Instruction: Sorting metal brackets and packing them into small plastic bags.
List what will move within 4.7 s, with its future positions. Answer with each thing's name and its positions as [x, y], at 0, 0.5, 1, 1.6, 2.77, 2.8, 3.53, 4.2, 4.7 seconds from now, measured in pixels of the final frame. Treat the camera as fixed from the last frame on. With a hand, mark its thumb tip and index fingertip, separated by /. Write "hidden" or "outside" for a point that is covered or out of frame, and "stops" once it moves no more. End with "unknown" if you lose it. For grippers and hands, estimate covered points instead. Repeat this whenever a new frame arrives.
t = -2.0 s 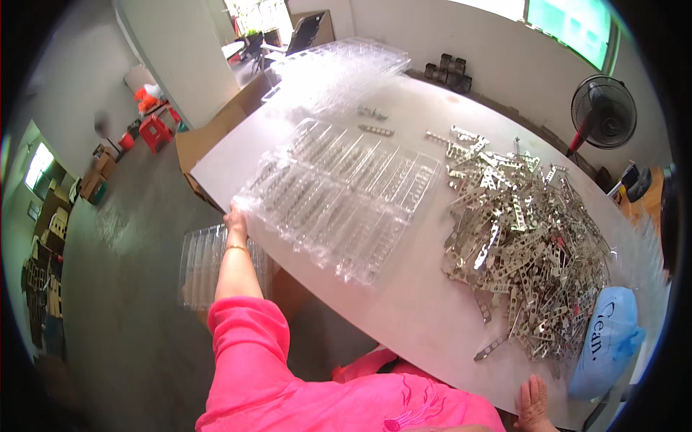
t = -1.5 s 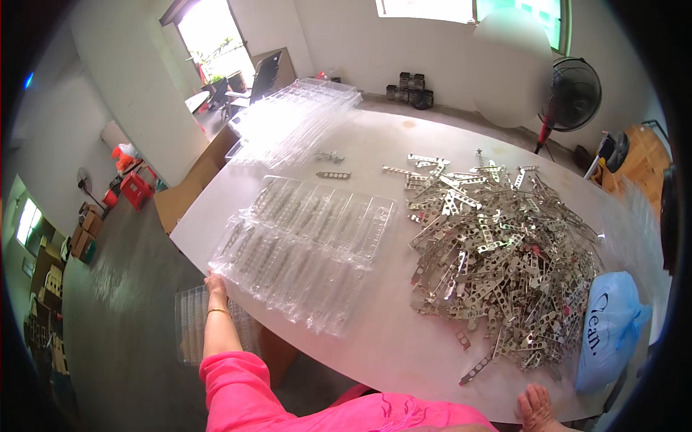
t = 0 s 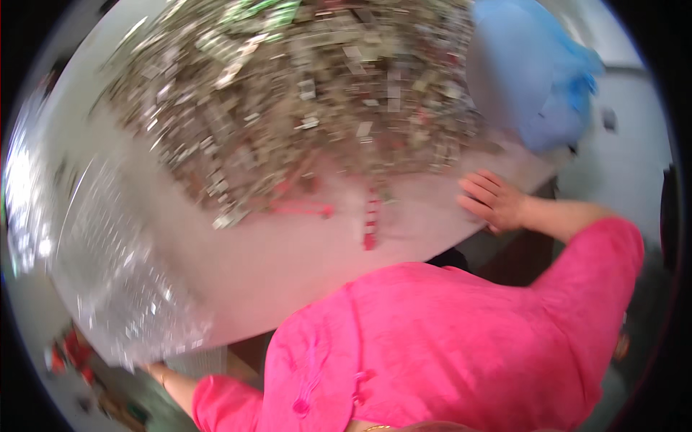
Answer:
perforated metal bracket: hidden hidden hidden hidden hidden hidden hidden [279, 150] [275, 170]
left hand: [139, 298]/[135, 285] [163, 199]/[173, 185] [161, 190]/[177, 179] [154, 225]/[168, 216] [236, 321]/[227, 324] [288, 286]/[291, 288] [291, 186]/[293, 183] [271, 166]/[282, 152] [265, 177]/[280, 152]
right hand: [492, 221]/[462, 199] [480, 215]/[454, 200] [479, 218]/[452, 199] [475, 212]/[451, 196] [349, 115]/[347, 114] [333, 101]/[331, 100] [237, 55]/[250, 49] [339, 137]/[332, 145] [335, 158]/[326, 168]

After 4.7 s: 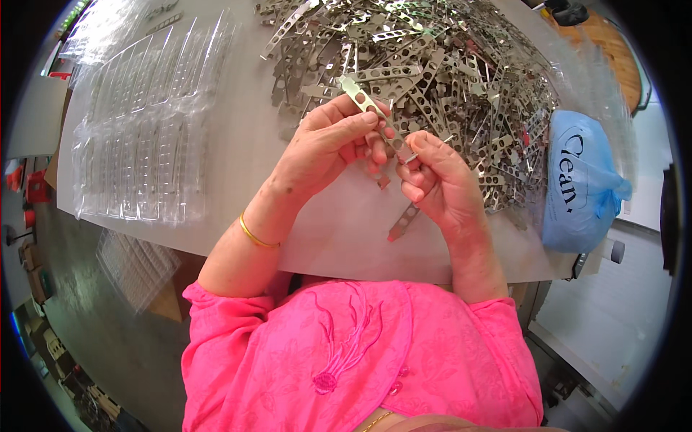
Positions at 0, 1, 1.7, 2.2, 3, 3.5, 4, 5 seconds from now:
perforated metal bracket: [375, 117] [379, 118] [349, 103] [318, 82] [371, 122] [375, 126] [379, 134] [381, 137]
perforated metal bracket: hidden hidden hidden hidden [432, 101] [427, 119] [399, 135] [399, 137]
left hand: [369, 113]/[388, 108] [369, 119]/[381, 116] [338, 92]/[347, 101] [304, 74]/[317, 84] [354, 104]/[366, 116] [361, 111]/[369, 124] [368, 116]/[374, 130] [371, 120]/[379, 134]
right hand: [423, 140]/[411, 143] [422, 154]/[409, 148] [423, 149]/[417, 140] [372, 105]/[383, 96] [437, 125]/[436, 127] [434, 143]/[437, 143] [409, 161]/[414, 161] [407, 163]/[413, 165]

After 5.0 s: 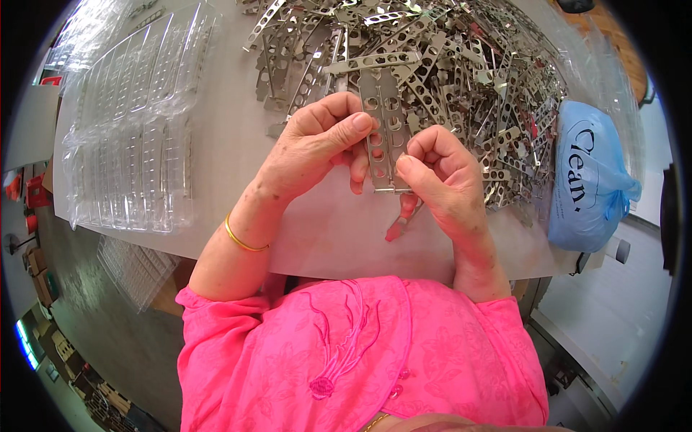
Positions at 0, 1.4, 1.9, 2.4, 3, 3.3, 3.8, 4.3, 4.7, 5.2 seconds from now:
perforated metal bracket: [375, 132] [374, 141] [376, 145] [374, 147] [373, 149] [373, 149] [385, 198] [404, 194] [393, 168] [384, 148]
perforated metal bracket: [396, 132] [403, 138] [396, 145] [394, 146] [392, 150] [392, 150] [414, 138] [443, 130] [454, 119] [400, 148]
left hand: [363, 114]/[373, 128] [368, 118]/[358, 87] [372, 119]/[367, 105] unknown
right hand: [405, 161]/[411, 163] [410, 151]/[415, 155] [404, 157]/[410, 161] [400, 160]/[406, 164] [397, 162]/[405, 168] [400, 161]/[406, 169] [413, 147]/[423, 147] [436, 138]/[448, 138] [454, 127]/[458, 130] [406, 150]/[409, 163]

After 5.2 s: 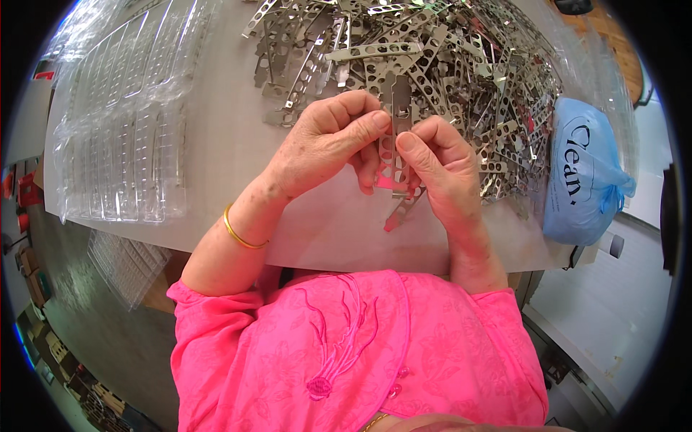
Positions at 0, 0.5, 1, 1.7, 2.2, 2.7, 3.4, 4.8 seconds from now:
perforated metal bracket: [386, 135] [387, 146] [393, 162] [399, 140] [391, 134] [373, 131] [379, 134] [388, 140]
perforated metal bracket: [402, 136] [390, 146] [395, 162] [401, 140] [392, 135] [373, 131] [379, 134] [388, 140]
left hand: [388, 114]/[386, 133] [391, 122]/[388, 143] [400, 145]/[396, 154] [395, 140]/[400, 152] [383, 137]/[384, 148] [371, 126]/[372, 144] [378, 129]/[377, 146] [387, 139]/[387, 153]
right hand: [409, 138]/[410, 151] [397, 146]/[406, 166] [416, 136]/[419, 127] [423, 133]/[432, 104] [412, 135]/[427, 108] [607, 168]/[608, 164] [605, 189]/[606, 188] [603, 170]/[595, 164]

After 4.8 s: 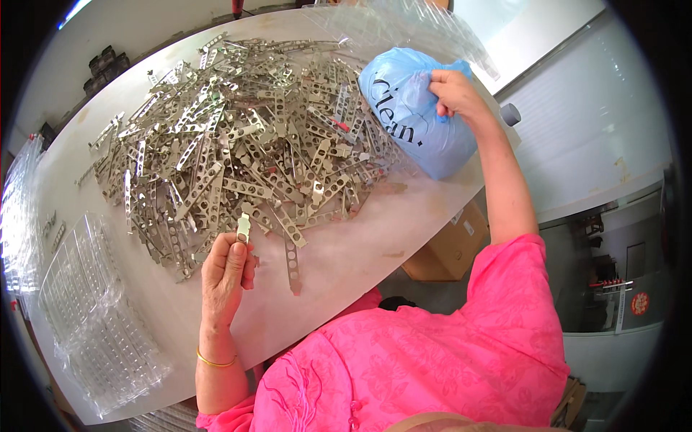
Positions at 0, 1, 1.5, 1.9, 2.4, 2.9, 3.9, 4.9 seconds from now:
perforated metal bracket: [243, 242] [244, 243] [244, 242] [246, 241] [244, 240] [235, 254] [252, 250] [237, 245]
perforated metal bracket: [243, 242] [244, 243] [244, 242] [246, 241] [244, 240] [235, 254] [252, 250] [237, 245]
small clear plastic bag: hidden hidden hidden hidden [434, 100] [372, 125] [232, 209] [281, 158]
left hand: [240, 243]/[251, 250] [243, 241]/[252, 250] [243, 242]/[252, 251] [245, 242]/[254, 251] [244, 241]/[253, 250] [231, 243]/[244, 253] [251, 252]/[261, 248] [230, 240]/[244, 247]
right hand: [432, 87]/[423, 90] [408, 76]/[418, 81] [407, 77]/[405, 84] [404, 76]/[401, 77] [442, 81]/[440, 93] [383, 159]/[379, 165] [280, 195]/[268, 191] [303, 123]/[300, 128]

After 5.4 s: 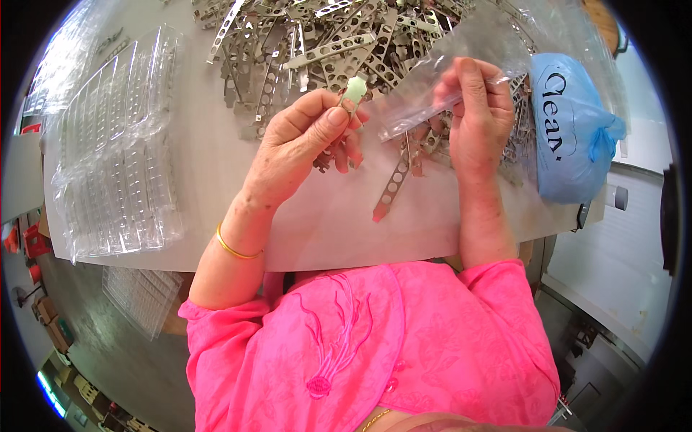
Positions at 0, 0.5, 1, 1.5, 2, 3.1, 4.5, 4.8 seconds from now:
perforated metal bracket: [342, 119] [346, 126] [344, 110] [332, 99] [320, 98] [322, 112] [328, 109] [332, 114]
perforated metal bracket: [342, 119] [346, 126] [344, 110] [332, 99] [320, 98] [322, 112] [328, 109] [332, 114]
small clear plastic bag: [449, 78] [447, 83] [450, 96] [434, 96] [435, 84] [415, 94] [436, 84] [440, 89]
left hand: [341, 109]/[355, 124] [339, 113]/[355, 129] [345, 96]/[358, 108] [329, 87]/[350, 91] [317, 94]/[337, 104] [319, 98]/[338, 102] [325, 103]/[342, 107] [330, 109]/[347, 115]
right hand: [470, 66]/[463, 67] [470, 69]/[461, 71] [444, 78]/[434, 65] [436, 82]/[437, 99] [422, 87]/[425, 102] [411, 99]/[409, 106] [425, 85]/[408, 96] [417, 89]/[409, 102]

